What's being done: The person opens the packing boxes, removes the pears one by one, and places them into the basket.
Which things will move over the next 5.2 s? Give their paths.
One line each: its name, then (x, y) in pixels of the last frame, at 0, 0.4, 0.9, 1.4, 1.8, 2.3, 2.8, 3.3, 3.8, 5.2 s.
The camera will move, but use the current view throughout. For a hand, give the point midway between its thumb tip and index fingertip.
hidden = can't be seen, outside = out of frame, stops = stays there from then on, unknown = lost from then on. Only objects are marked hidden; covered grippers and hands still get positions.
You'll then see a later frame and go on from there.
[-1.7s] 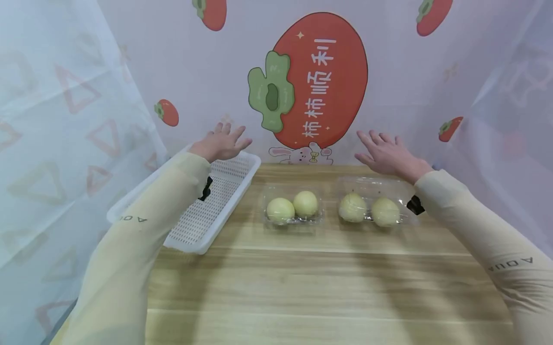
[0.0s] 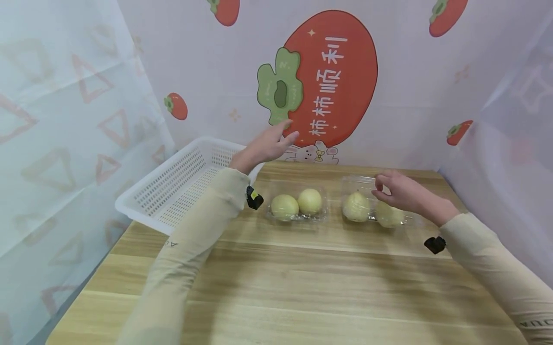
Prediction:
left hand: (292, 126) (298, 138) (316, 160) (332, 185) (343, 196) (348, 205) (348, 210) (345, 207) (345, 207) (340, 207)
right hand: (374, 193) (375, 200) (378, 213) (379, 219) (375, 221) (376, 217) (380, 219) (382, 220) (382, 218) (385, 201)

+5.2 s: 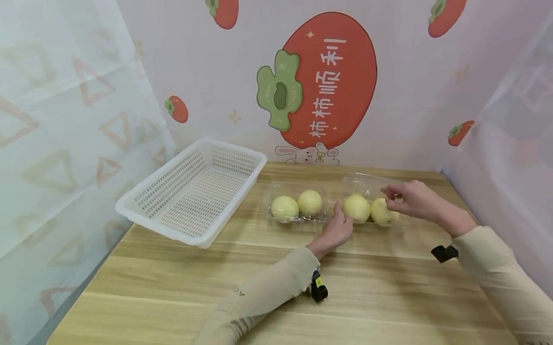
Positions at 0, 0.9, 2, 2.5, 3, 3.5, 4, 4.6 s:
left hand: (340, 209) (342, 213) (342, 224) (342, 222) (348, 218) (343, 205) (312, 175) (250, 151)
right hand: (385, 202) (383, 172) (372, 141) (376, 148) (371, 168) (372, 184) (369, 202) (370, 209)

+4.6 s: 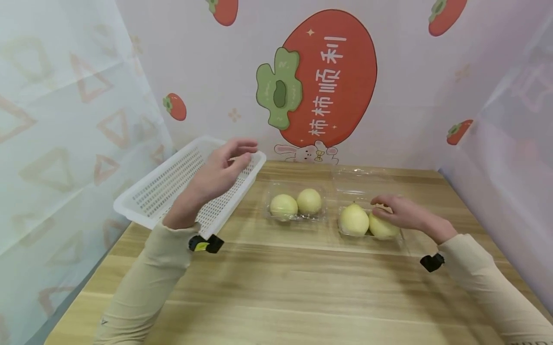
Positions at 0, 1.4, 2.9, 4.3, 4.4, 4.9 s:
yellow pear: (383, 223) (380, 223) (378, 223) (364, 186) (356, 185) (316, 176)
left hand: (250, 150) (149, 156) (154, 169) stops
right hand: (369, 208) (362, 210) (361, 211) (349, 179) (342, 177) (301, 170)

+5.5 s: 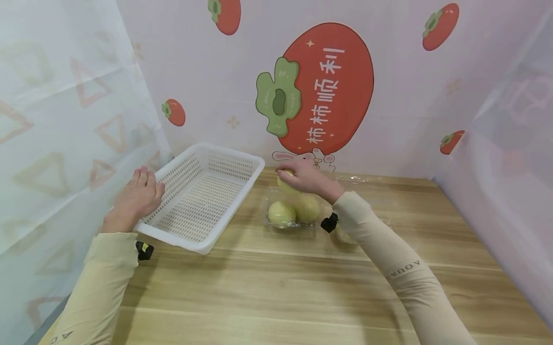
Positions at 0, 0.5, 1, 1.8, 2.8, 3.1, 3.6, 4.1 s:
yellow pear: (289, 181) (268, 173) (240, 172) (220, 186) (224, 195) (221, 195) (228, 191) (228, 191)
right hand: (273, 173) (251, 163) (223, 161) (201, 178) (209, 190) (206, 183) (215, 175) (235, 181)

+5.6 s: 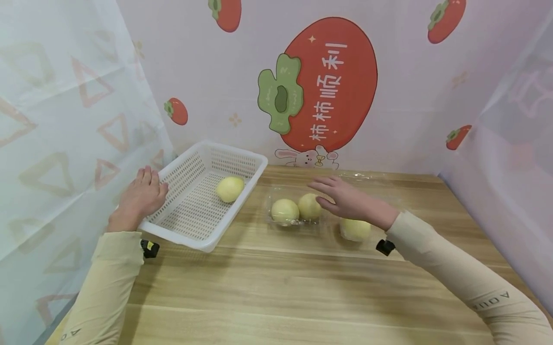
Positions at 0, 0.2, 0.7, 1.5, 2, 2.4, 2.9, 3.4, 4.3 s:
yellow pear: (355, 227) (355, 227) (355, 227) (352, 226) (352, 225) (352, 224) (356, 222) (348, 205) (286, 187)
right hand: (308, 194) (317, 197) (332, 203) (338, 215) (337, 215) (338, 216) (339, 212) (329, 195) (268, 181)

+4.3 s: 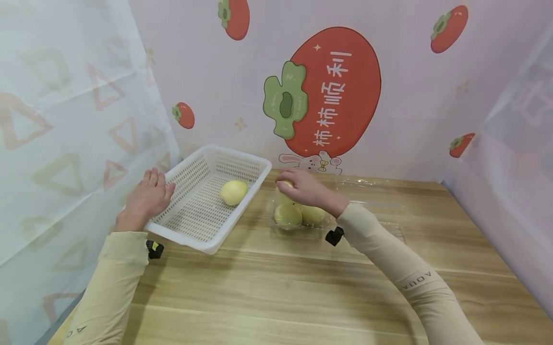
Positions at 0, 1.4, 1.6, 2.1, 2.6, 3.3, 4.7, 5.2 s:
yellow pear: (289, 191) (225, 189) (221, 190) (214, 198) (215, 200) stops
right hand: (272, 184) (208, 178) (204, 180) (196, 194) (200, 196) (203, 191) (244, 173) (263, 189)

